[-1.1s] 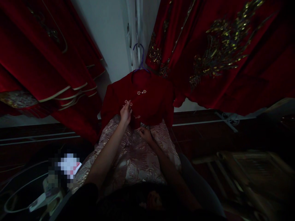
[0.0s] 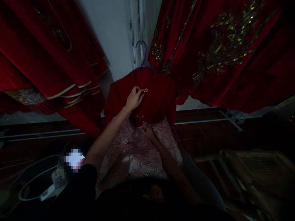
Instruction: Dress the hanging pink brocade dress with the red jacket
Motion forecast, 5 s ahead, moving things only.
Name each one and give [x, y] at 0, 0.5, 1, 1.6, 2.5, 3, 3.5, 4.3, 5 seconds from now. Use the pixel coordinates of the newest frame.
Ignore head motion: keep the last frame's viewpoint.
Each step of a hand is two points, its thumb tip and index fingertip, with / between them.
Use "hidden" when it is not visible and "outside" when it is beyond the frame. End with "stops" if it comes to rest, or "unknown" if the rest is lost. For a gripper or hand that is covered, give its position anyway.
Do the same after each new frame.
red jacket: [142, 98] [142, 98] [141, 97] [139, 85] [136, 80] [130, 94] [116, 116] [114, 113] [114, 113]
pink brocade dress: [137, 152] [137, 152] [137, 152] [137, 152] [137, 152] [137, 152] [137, 152] [136, 134] [136, 142]
left hand: [145, 96]/[145, 91] [146, 94]/[147, 92] [146, 91]/[147, 91] [118, 92]/[117, 86] unknown
right hand: [142, 129]/[139, 129] [142, 130]/[139, 129] [142, 126]/[139, 125] [149, 88]/[160, 84] [162, 76]/[166, 73] [174, 74]/[168, 88] [168, 100]/[166, 105] [175, 83]/[173, 84] [178, 94]/[175, 94]

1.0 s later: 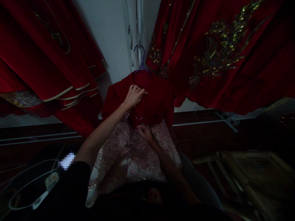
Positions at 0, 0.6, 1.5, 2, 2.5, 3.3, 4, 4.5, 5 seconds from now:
red jacket: [140, 99] [138, 88] [134, 83] [129, 97] [115, 119] [113, 116] stops
pink brocade dress: [135, 155] [135, 155] [135, 155] [135, 155] [135, 155] [135, 137] [135, 145] [135, 146] [140, 146]
left hand: [145, 94]/[145, 94] [116, 94]/[115, 88] unknown
right hand: [140, 129]/[137, 127] [147, 91]/[158, 86] [160, 79]/[164, 77] [171, 77]/[166, 90] [166, 102]/[164, 107] [173, 86]/[171, 87] [176, 97]/[173, 96] [171, 99]/[169, 99] [177, 98]/[174, 97]

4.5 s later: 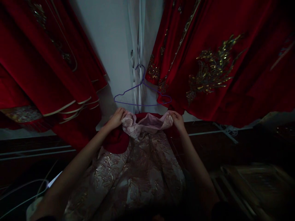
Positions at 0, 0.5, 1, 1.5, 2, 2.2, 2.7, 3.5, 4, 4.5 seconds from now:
red jacket: [116, 141] [116, 141] [116, 141] [116, 141] [116, 141] [116, 141] [116, 141] [116, 141] [116, 141] [114, 134]
left hand: [127, 113]/[127, 114] [150, 117]/[149, 116] [149, 120]/[149, 119] [148, 119]/[148, 119] [149, 119]/[149, 119] [148, 118]/[149, 118] [103, 106]/[105, 107] [118, 95]/[119, 96] [109, 93]/[114, 96] [115, 116]/[113, 117]
right hand: [171, 112]/[168, 112] [176, 111]/[173, 110] [175, 109]/[172, 109] [177, 106]/[174, 106] [165, 98]/[163, 98] [161, 95]/[159, 97] [162, 96]/[160, 97] [163, 96]/[161, 97] [157, 98]/[158, 96] [158, 94]/[156, 95]

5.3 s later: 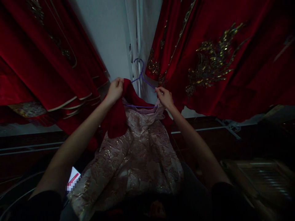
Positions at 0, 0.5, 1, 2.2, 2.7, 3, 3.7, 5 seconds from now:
red jacket: [121, 110] [130, 104] [128, 104] [131, 102] [139, 99] [140, 101] [140, 101] [143, 102]
left hand: [125, 78]/[125, 85] [127, 96]/[125, 95] [129, 96]/[127, 96] [128, 96]/[129, 94] [128, 96]/[130, 94] [130, 97]/[131, 94] [131, 97]/[131, 95] [132, 103]/[129, 99]
right hand: [157, 88]/[155, 92] [148, 89]/[149, 93] [145, 99]/[146, 98] [167, 93]/[168, 88] [174, 99]/[176, 94] [170, 99]/[174, 98] [169, 94]/[174, 89] [143, 104]/[144, 104]

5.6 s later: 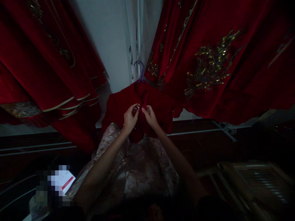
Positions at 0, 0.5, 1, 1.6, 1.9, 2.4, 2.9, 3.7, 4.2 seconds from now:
right hand: [144, 109]/[143, 109] [142, 109]/[142, 108] [141, 108]/[143, 108] [143, 107]/[143, 105] [143, 107]/[143, 105] [141, 108]/[141, 106] [142, 106]/[142, 105] [140, 107]/[139, 104] [139, 109]/[140, 105]

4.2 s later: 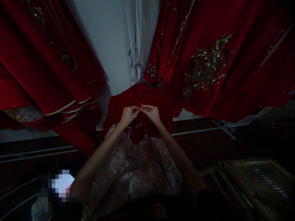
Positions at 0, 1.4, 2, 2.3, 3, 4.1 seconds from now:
left hand: [139, 111]/[141, 110] [135, 121]/[136, 120] [132, 119]/[128, 115] [130, 116]/[127, 114] [128, 116]/[127, 113] [140, 130]/[142, 129]
right hand: [141, 110]/[141, 106] [141, 123]/[141, 122] [133, 121]/[134, 119] [133, 117]/[133, 115] [130, 116]/[129, 113] [143, 130]/[143, 124]

